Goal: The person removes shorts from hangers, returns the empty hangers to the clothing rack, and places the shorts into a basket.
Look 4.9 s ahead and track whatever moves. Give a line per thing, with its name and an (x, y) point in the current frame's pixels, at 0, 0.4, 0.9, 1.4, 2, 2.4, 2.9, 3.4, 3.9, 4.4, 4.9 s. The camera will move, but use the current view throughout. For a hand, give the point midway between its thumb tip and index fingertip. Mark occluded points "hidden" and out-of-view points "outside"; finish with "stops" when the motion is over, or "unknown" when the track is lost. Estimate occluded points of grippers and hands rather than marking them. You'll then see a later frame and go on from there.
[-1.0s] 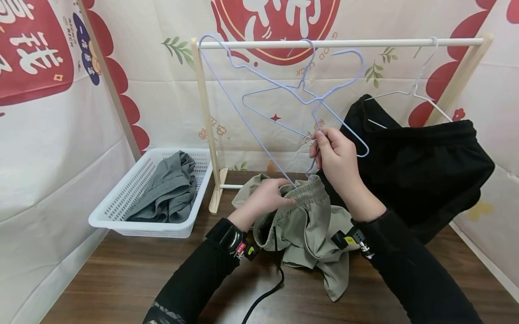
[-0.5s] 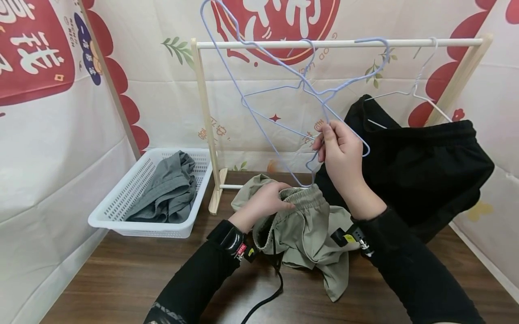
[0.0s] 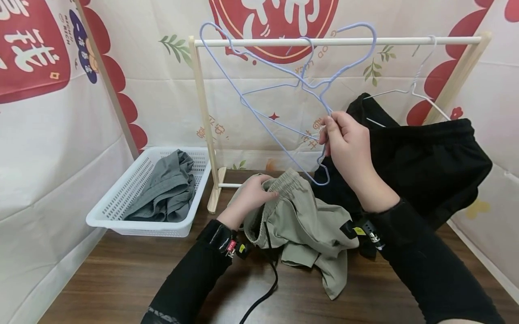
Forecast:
blue wire hanger: (284, 99) (290, 107) (297, 116) (297, 120) (290, 121) (276, 120) (270, 113) (263, 112) (263, 117) (266, 118) (273, 118)
khaki shorts: (300, 223) (294, 213) (282, 203) (266, 198) (254, 194) (254, 195) (255, 195) (255, 196) (256, 196) (257, 196) (261, 194)
left hand: (285, 186) (261, 165) (241, 150) (224, 140) (210, 140) (214, 144) (215, 145) (217, 145) (224, 144) (226, 143) (230, 140)
right hand: (331, 122) (335, 125) (334, 128) (326, 126) (309, 120) (297, 111) (287, 104) (282, 100) (282, 106) (291, 111) (300, 114)

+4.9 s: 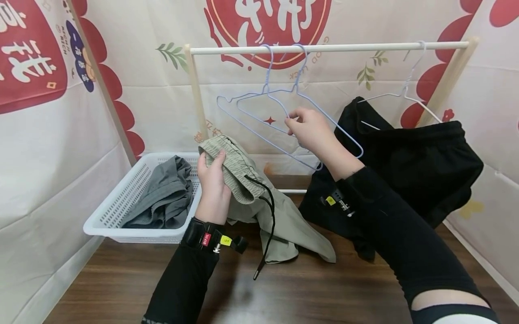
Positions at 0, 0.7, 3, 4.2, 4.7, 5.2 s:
khaki shorts: (258, 198) (262, 197) (263, 190) (270, 184) (276, 184) (277, 186)
left hand: (226, 145) (234, 138) (248, 126) (236, 171) (246, 182) (241, 174)
right hand: (294, 118) (305, 128) (289, 181) unknown

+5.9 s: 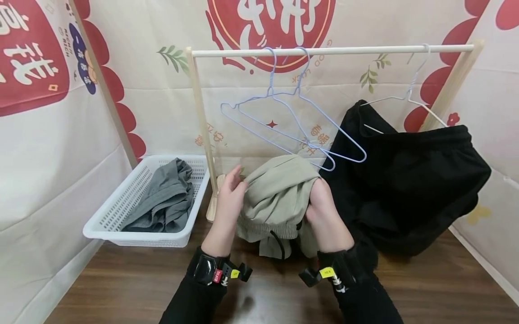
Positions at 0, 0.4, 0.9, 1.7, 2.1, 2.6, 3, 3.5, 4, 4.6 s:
khaki shorts: (277, 202) (282, 203) (275, 200) (266, 202) (261, 199) (254, 194) (244, 184) (221, 175) (195, 167) (173, 164)
left hand: (253, 171) (284, 187) (280, 189) (269, 186) (260, 185) (256, 181) (239, 179) (218, 169) (192, 158) (166, 157)
right hand: (315, 169) (310, 171) (290, 172) (279, 182) (276, 180) (282, 174) (285, 172) (291, 174) stops

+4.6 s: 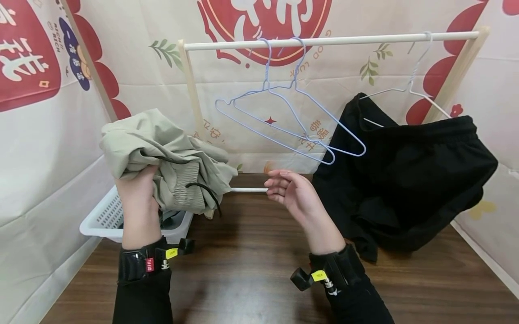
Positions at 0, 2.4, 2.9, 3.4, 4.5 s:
khaki shorts: (166, 162) hidden hidden hidden (161, 191)
right hand: (284, 172) (275, 179) stops

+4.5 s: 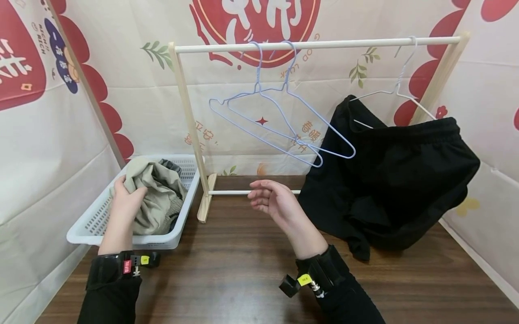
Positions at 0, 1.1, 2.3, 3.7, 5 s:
left hand: (142, 181) (161, 182) (180, 185) (190, 179) (219, 171)
right hand: (266, 183) (265, 184) (263, 184) (266, 183) (317, 175)

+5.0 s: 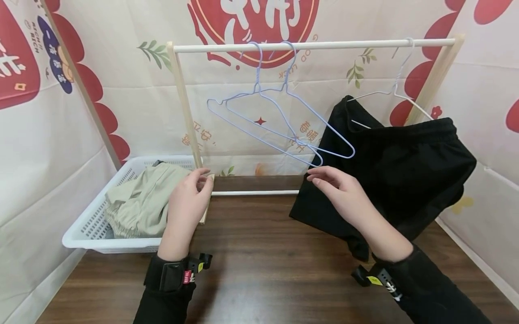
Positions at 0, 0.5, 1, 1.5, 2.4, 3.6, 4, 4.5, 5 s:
right hand: (318, 175) (348, 171) (373, 163) (391, 153) (419, 125) (432, 124) (431, 122) (431, 122) (433, 114)

